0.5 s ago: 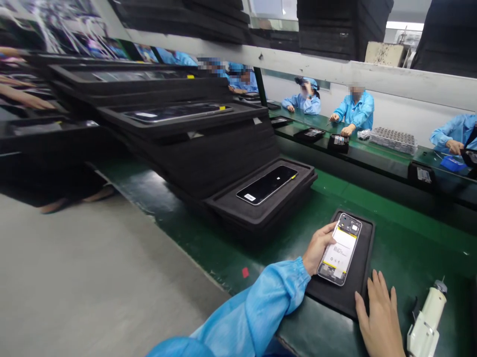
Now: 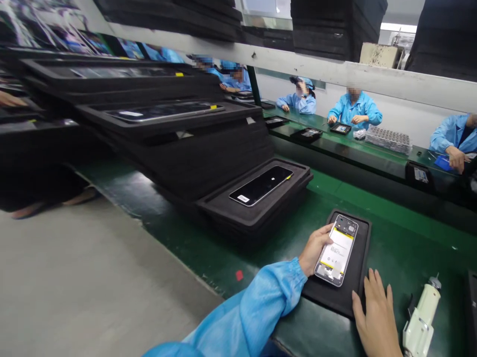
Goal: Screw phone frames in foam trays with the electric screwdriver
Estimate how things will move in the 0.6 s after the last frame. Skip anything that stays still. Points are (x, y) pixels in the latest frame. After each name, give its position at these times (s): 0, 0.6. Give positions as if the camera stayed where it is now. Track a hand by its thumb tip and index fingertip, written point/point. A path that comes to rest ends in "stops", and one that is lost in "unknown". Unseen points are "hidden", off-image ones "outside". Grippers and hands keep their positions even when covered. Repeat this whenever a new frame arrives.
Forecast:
right hand: (355, 295)/(362, 278) (364, 284)/(369, 272)

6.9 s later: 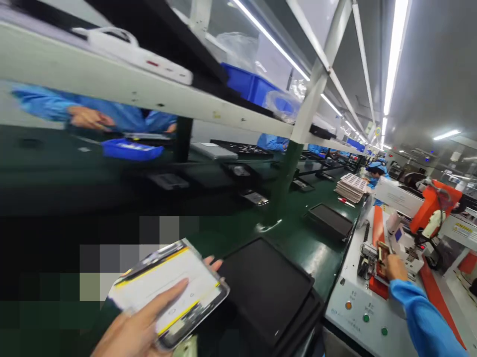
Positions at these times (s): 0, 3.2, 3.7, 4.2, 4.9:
black foam tray: (261, 288) hidden (145, 354) hidden hidden
open-backed phone with yellow tab: (383, 261) hidden outside hidden hidden
right hand: (382, 250)/(386, 257) (389, 326)/(395, 341) (392, 335)/(396, 353) outside outside

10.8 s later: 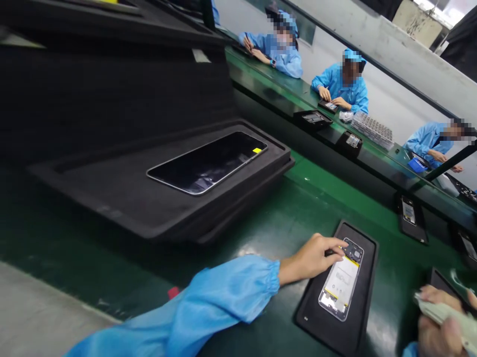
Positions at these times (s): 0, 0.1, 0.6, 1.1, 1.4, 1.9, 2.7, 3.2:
white electric screwdriver: (451, 322) (441, 284) (382, 238) (383, 237) (379, 227) (375, 224) (380, 232) (401, 303)
left hand: (342, 258)/(348, 248) (343, 260)/(350, 248) (340, 263)/(346, 241) (343, 267)/(344, 237) (335, 259)/(340, 239) (335, 261)/(340, 239) (336, 261)/(341, 241) (355, 273)/(360, 248)
right hand: (446, 310)/(432, 283) (419, 265)/(420, 250) (356, 228)/(367, 221) (356, 225)/(367, 220) (357, 216)/(367, 213) (352, 217)/(362, 215) (356, 222)/(366, 215) (402, 293)/(396, 273)

